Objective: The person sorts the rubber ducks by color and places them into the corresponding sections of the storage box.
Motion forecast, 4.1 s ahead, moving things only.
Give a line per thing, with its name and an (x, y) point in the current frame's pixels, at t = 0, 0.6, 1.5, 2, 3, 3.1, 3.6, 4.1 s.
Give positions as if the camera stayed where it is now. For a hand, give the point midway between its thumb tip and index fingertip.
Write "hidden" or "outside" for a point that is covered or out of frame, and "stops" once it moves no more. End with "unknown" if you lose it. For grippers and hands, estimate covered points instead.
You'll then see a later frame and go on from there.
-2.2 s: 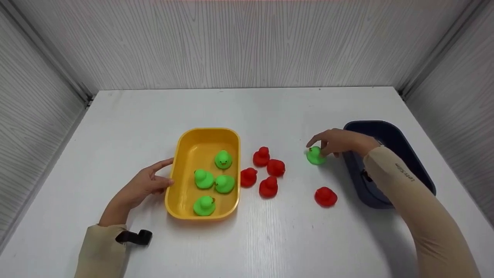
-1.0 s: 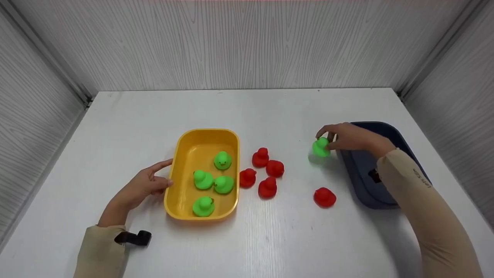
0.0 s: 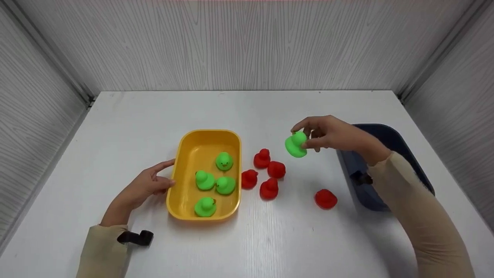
green rubber duck: (296, 144) (243, 167) (226, 193) (226, 198) (227, 203) stops
left hand: (175, 168) (174, 169) (173, 169) (174, 169) (175, 169) (175, 170) (173, 169) (163, 161)
right hand: (293, 136) (239, 159) (223, 186) (221, 192) (225, 187) (228, 183) (251, 164) (294, 138)

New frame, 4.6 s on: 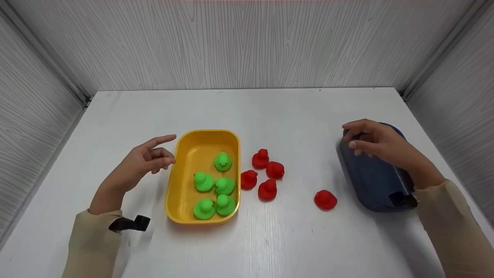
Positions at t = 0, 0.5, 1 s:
left hand: (172, 146) (221, 148) (261, 158)
right hand: (342, 134) (383, 142) (412, 148)

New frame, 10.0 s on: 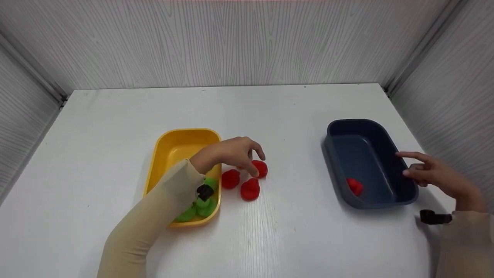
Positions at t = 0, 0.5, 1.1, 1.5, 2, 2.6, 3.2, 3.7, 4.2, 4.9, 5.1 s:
red rubber duck: (250, 189) (250, 189) (250, 189) (251, 190) (261, 191) (274, 174) (301, 152) (330, 141) (351, 140) (357, 151) (352, 153)
left hand: (257, 164) (252, 176) (247, 182) (248, 181) (257, 180) (269, 163) (294, 142) (323, 133) (344, 132) (351, 144) (348, 145)

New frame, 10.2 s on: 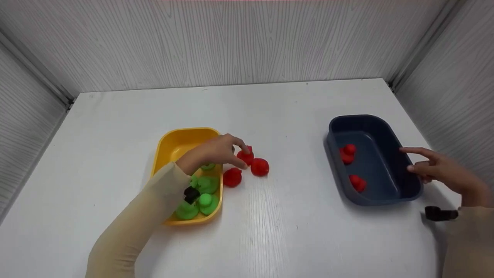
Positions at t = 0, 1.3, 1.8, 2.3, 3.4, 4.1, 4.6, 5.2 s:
red rubber duck: (232, 177) (232, 177) (232, 177) (234, 173) (260, 160) (289, 152) (314, 150) (351, 157)
left hand: (245, 158) (235, 169) (233, 171) (234, 167) (258, 153) (286, 145) (313, 144) (349, 150)

